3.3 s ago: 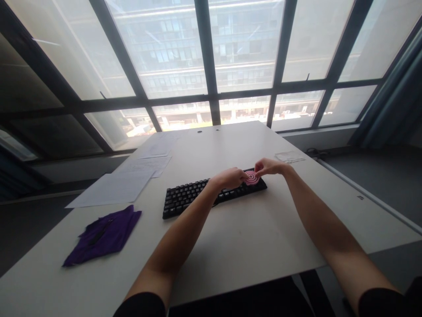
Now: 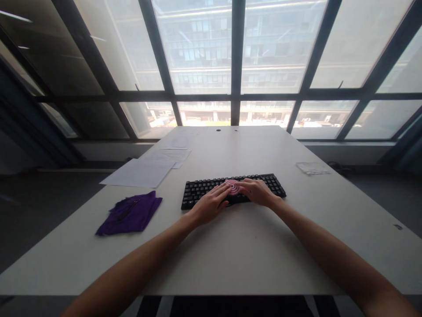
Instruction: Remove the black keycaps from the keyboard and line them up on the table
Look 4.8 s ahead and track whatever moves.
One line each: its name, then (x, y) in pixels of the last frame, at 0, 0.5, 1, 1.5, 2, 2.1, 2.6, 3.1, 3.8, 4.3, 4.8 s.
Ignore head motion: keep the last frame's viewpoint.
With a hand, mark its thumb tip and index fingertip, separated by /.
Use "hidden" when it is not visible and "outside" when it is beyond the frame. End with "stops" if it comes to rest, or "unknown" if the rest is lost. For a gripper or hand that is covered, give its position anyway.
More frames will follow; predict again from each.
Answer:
pink hairbrush: (234, 187) (240, 190) (250, 188) (257, 179) (271, 172) (272, 173) (274, 168) (322, 165) (323, 167) (324, 172) (324, 172)
left hand: (228, 201)/(235, 187) (233, 205)/(241, 189) (245, 197)/(250, 182) (248, 195)/(252, 180) (250, 197)/(252, 183) (251, 197)/(252, 184) (251, 198)/(253, 185) (250, 198)/(254, 186) (249, 198)/(253, 187) (251, 200)/(254, 188) (195, 182)/(197, 174)
right hand: (239, 189)/(233, 182) (245, 192)/(238, 185) (251, 189)/(245, 182) (261, 182)/(255, 176) (274, 175)/(271, 170) (276, 176)/(273, 171) (276, 175)/(274, 167) (319, 166)/(322, 167) (326, 172)/(326, 173) (313, 170)/(312, 168) (275, 180)/(274, 181)

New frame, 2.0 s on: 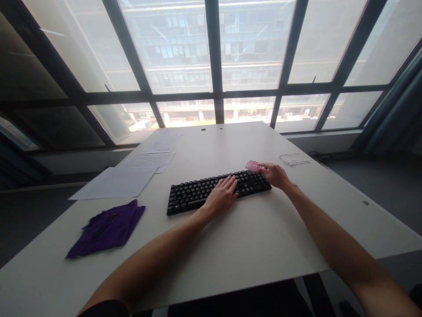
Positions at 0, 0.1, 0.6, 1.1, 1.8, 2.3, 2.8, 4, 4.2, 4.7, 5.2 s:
pink hairbrush: (255, 167) (256, 168) (257, 164) (301, 156) (303, 158) (303, 163) stops
black wire keycap puller: (102, 228) (102, 228) (102, 228) (102, 228) (102, 228) (102, 228) hidden (170, 188) (188, 176) (216, 173) (234, 178)
left hand: (238, 194)/(239, 180) (238, 194)/(239, 181) (239, 195)/(240, 182) (238, 195)/(241, 183) (237, 195)/(240, 183) (239, 196)/(241, 184) (179, 186)/(181, 178) (172, 181)/(172, 182) (177, 178)/(179, 178) (174, 189)/(176, 186) (192, 192)/(195, 192)
right hand: (259, 170)/(256, 165) (261, 171)/(258, 167) (261, 169)/(258, 162) (299, 158)/(302, 157) (306, 162)/(306, 163) (295, 161)/(294, 160) (261, 174)/(260, 176) (170, 199)/(164, 191) (191, 180)/(187, 178) (215, 175)/(214, 174) (233, 178)/(231, 176)

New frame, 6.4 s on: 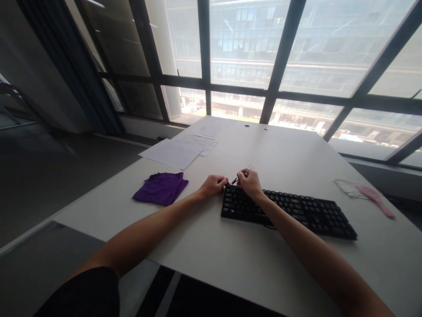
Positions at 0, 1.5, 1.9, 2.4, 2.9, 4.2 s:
left hand: (228, 180)/(229, 186) (229, 188)/(228, 188) (228, 188)/(229, 189) (228, 189)/(228, 190) (229, 189)/(231, 188) (226, 181)/(227, 177)
right hand: (238, 173)/(237, 177) (230, 174)/(229, 177) (230, 176)/(228, 179) (229, 178)/(227, 181) (238, 172)/(236, 176) (236, 170)/(235, 174)

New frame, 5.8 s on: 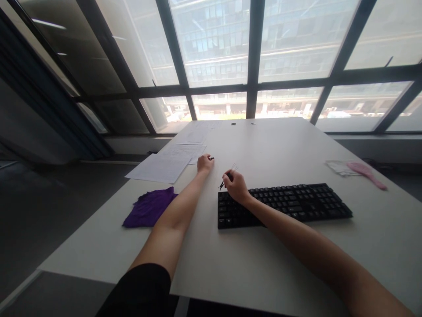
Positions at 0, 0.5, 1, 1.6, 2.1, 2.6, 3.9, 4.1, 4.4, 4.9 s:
black wire keycap puller: (228, 175) (228, 176) (228, 175) (229, 176) (232, 172) (239, 174) (235, 182) (234, 182) (237, 182) (241, 179)
left hand: (213, 160)/(211, 156) (214, 160)/(212, 156) (214, 160)/(211, 157) (214, 160)/(212, 158) (213, 159)/(210, 156) (230, 183)/(235, 182) (229, 191)/(231, 191) (231, 193)/(233, 194) stops
right hand: (224, 175)/(224, 180) (224, 175)/(224, 180) (224, 175)/(223, 179) (224, 175)/(223, 179) (228, 170)/(227, 175) (235, 176)/(232, 179) (231, 182)/(230, 185) (232, 182)/(230, 185) (233, 182)/(231, 185) (238, 178)/(236, 181)

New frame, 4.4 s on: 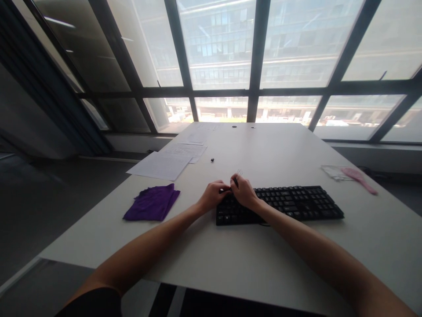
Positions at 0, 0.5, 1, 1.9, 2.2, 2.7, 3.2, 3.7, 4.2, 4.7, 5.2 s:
black wire keycap puller: (235, 181) (239, 178) (239, 175) (234, 177) (233, 178) (226, 183) (235, 178) stops
left hand: (232, 191)/(232, 192) (230, 192)/(233, 191) (228, 189)/(232, 190) (226, 186)/(233, 185) (226, 187)/(232, 187) (225, 188)/(228, 190) (232, 192)/(233, 189) (231, 191)/(233, 189) (232, 190)/(233, 188) (231, 186)/(235, 183) (230, 185)/(232, 179)
right hand: (231, 181)/(229, 184) (237, 177)/(235, 180) (239, 176)/(235, 169) (234, 178)/(232, 177) (232, 179)/(231, 181) (228, 188)/(227, 189) (232, 182)/(230, 183) (232, 183)/(229, 183) (232, 183)/(230, 183) (234, 180)/(231, 180) (232, 179)/(230, 181)

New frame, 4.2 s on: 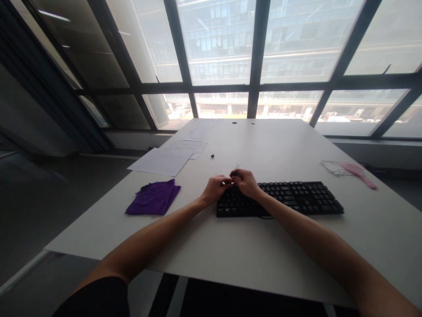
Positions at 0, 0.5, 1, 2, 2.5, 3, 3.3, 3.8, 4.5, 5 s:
black wire keycap puller: (235, 173) (237, 171) (234, 170) (241, 167) (241, 167) (240, 167) (240, 167) (241, 167) (240, 168) (235, 174)
black keycap: hidden hidden (228, 176) (216, 167) (218, 156) stops
left hand: (232, 184)/(234, 183) (232, 181)/(235, 178) (230, 180)/(232, 175) (218, 169)/(218, 165) (217, 157)/(218, 156) (215, 157)/(215, 151) (212, 157)/(210, 151) (212, 156)/(210, 151) (232, 183)/(239, 178) (236, 185)/(238, 183)
right hand: (233, 178)/(230, 178) (234, 175)/(231, 175) (233, 174)/(230, 176) (237, 167)/(238, 170) (236, 168)/(237, 171) (236, 169)/(237, 172) (236, 169)/(237, 172) (236, 168)/(237, 172) (237, 171)/(238, 174) (235, 178)/(235, 181)

